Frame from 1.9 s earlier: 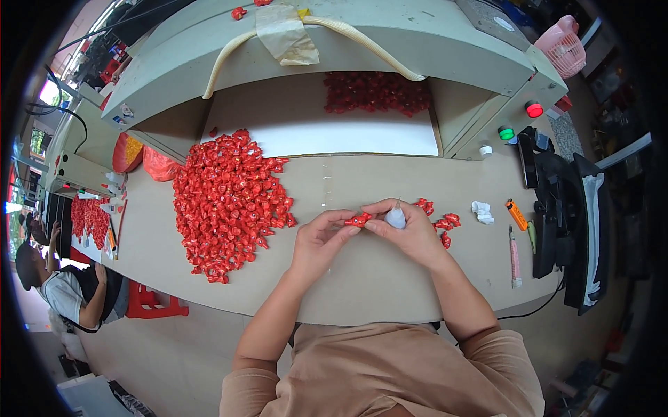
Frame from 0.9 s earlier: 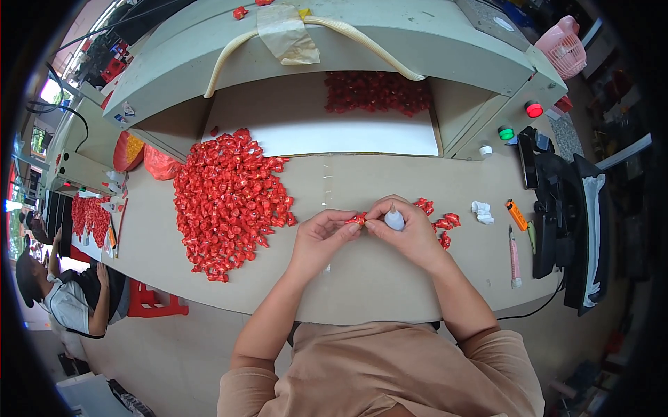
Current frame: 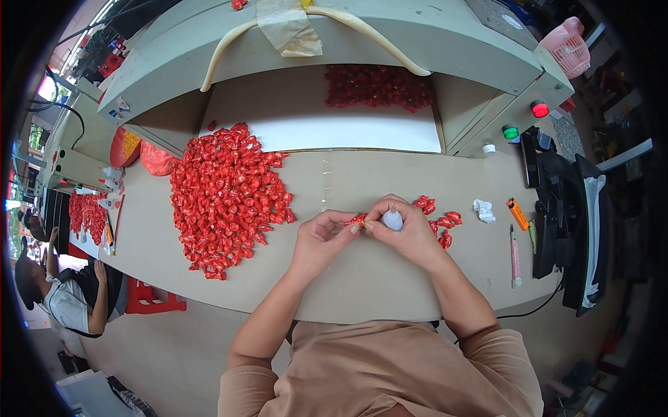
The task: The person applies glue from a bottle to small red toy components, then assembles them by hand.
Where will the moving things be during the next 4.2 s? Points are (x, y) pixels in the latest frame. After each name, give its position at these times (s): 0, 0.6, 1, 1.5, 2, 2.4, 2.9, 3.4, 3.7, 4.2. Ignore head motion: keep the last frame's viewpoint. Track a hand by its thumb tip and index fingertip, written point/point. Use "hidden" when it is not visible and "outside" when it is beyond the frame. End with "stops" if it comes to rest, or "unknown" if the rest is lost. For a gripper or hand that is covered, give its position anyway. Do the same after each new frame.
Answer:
white glue bottle: (392, 220) (394, 220) (392, 220) (391, 219) (391, 219) (391, 218) (392, 219) (377, 237) stops
left hand: (355, 228)/(356, 216) (350, 218)/(351, 199) (355, 222)/(350, 190) (354, 221)/(350, 191) (354, 220)/(350, 191) (355, 221)/(350, 191) (356, 222)/(352, 195) (336, 208)/(340, 196) (344, 214)/(342, 197) (347, 220)/(349, 198)
right hand: (370, 227)/(374, 223) (368, 222)/(372, 212) (367, 222)/(368, 212) (366, 219)/(367, 208) (367, 221)/(368, 204) (367, 220)/(367, 202) (367, 220)/(367, 202) (354, 242)/(356, 210) (353, 245)/(355, 206) (356, 248)/(352, 212)

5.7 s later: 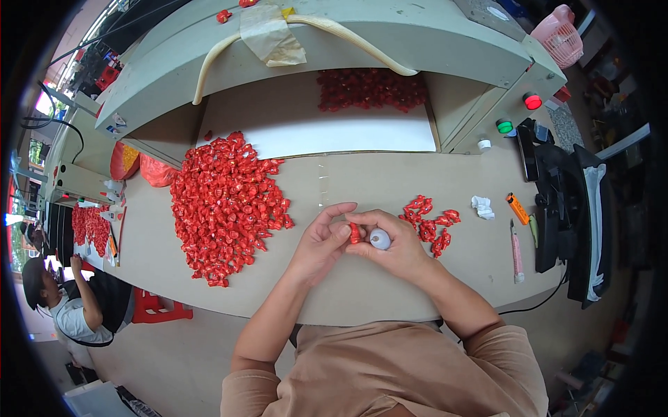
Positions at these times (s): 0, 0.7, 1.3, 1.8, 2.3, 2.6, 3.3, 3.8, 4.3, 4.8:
white glue bottle: (380, 240) (379, 236) (365, 300) (381, 297) (360, 272) (365, 258) (399, 203) (413, 210) (410, 214) (403, 220)
assembled red toy: (354, 232) (353, 232) (394, 224) hidden hidden hidden hidden hidden hidden hidden
left hand: (346, 226)/(352, 205) (345, 226)/(351, 206) (393, 236)/(393, 210) (417, 223)/(428, 196) (299, 116)/(300, 105) (281, 133)/(279, 129) (326, 223)/(336, 208) (327, 216)/(344, 215) (326, 214)/(337, 226) (325, 217)/(340, 213)
right hand: (351, 250)/(349, 216) (351, 248)/(350, 215) (341, 319)/(332, 283) (352, 317)/(348, 284) (344, 275)/(341, 242) (349, 262)/(352, 227) (387, 221)/(389, 195) (414, 211)/(411, 200) (409, 216)/(409, 204) (393, 224)/(404, 209)

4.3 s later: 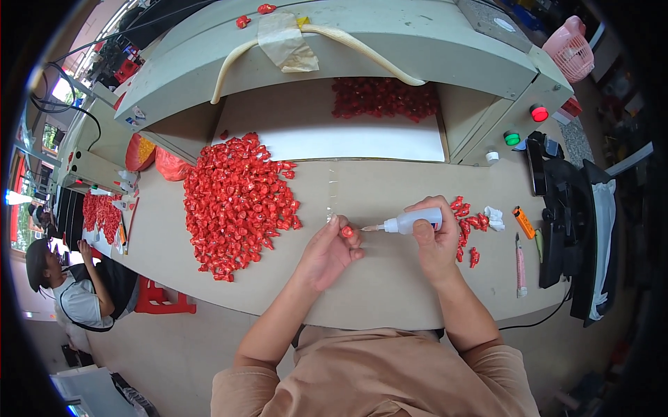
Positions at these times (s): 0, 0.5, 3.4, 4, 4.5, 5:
white glue bottle: (413, 221) (407, 226) (396, 233) (396, 164) (348, 114) (401, 221)
small red toy component: (347, 231) (345, 225) (348, 221) (341, 211) (334, 200) (355, 218)
left hand: (333, 217)/(343, 229) (332, 220)/(347, 217) (338, 223)/(344, 212) (329, 211)/(342, 211) (325, 206)/(337, 200) (343, 222)/(353, 215)
right hand: (412, 222)/(414, 211) (396, 230)/(409, 216) (377, 240)/(397, 224) (378, 167)/(385, 157) (346, 120)/(352, 109) (387, 207)/(380, 208)

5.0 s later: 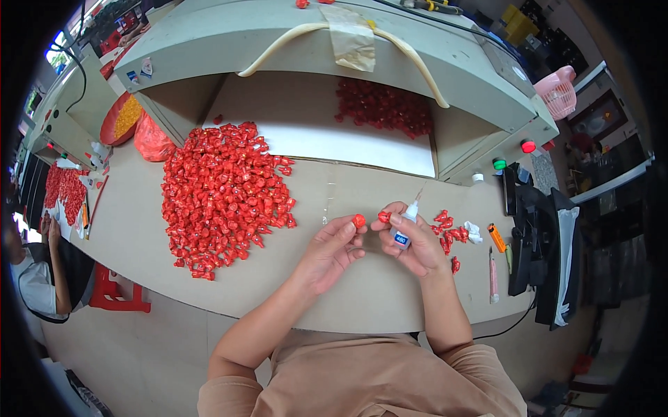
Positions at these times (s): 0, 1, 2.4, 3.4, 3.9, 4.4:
white glue bottle: (405, 226) (402, 239) (396, 241) (392, 239) (392, 238) (374, 238)
small red toy component: (358, 221) (362, 230) (358, 236) (356, 235) (356, 235) (336, 235)
small red toy component: (384, 217) (370, 229) (364, 236) (361, 236) (361, 236) (348, 234)
left hand: (347, 224)/(355, 218) (356, 235)/(359, 227) (353, 243)/(356, 235) (352, 241)/(354, 235) (352, 240)/(352, 235) (333, 238)/(334, 235)
right hand: (394, 213)/(385, 213) (378, 236)/(378, 227) (372, 242)/(371, 235) (370, 244)/(368, 237) (369, 242)/(367, 235) (359, 241)/(357, 235)

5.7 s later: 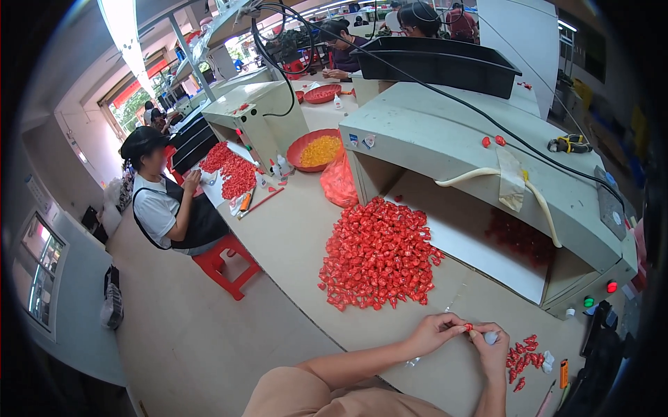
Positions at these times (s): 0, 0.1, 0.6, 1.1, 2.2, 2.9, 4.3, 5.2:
left hand: (463, 328)/(464, 326) (464, 329)/(466, 327) (458, 327)/(462, 322) (459, 321)/(462, 318) (458, 325)/(459, 322) (433, 259)/(434, 254) (183, 389)/(146, 386) (322, 150)/(325, 141)
right hand: (473, 333)/(475, 331) (474, 334)/(476, 332) (471, 331)/(472, 327) (478, 326)/(477, 322) (478, 330)/(478, 319) (476, 333)/(490, 324) (476, 325)/(484, 321) (470, 328)/(479, 322)

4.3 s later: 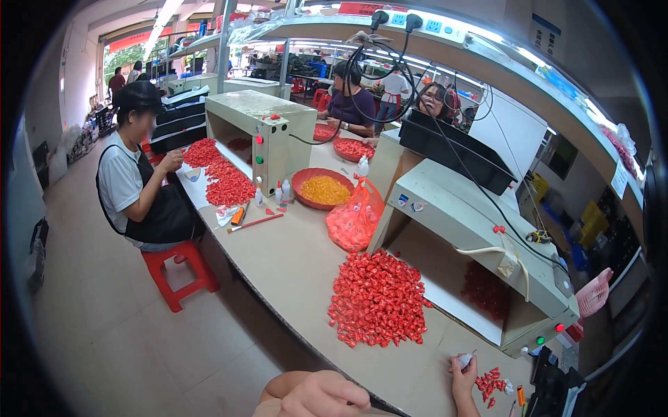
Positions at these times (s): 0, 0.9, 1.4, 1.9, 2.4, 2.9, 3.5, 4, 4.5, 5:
left hand: outside (362, 195)/(360, 187) (364, 174)/(366, 159) (346, 171)/(350, 159) (344, 171)/(349, 162) (350, 174)/(355, 164) (336, 186)/(341, 167) (351, 178)/(349, 160) (368, 189)/(373, 171) outside/(442, 393)

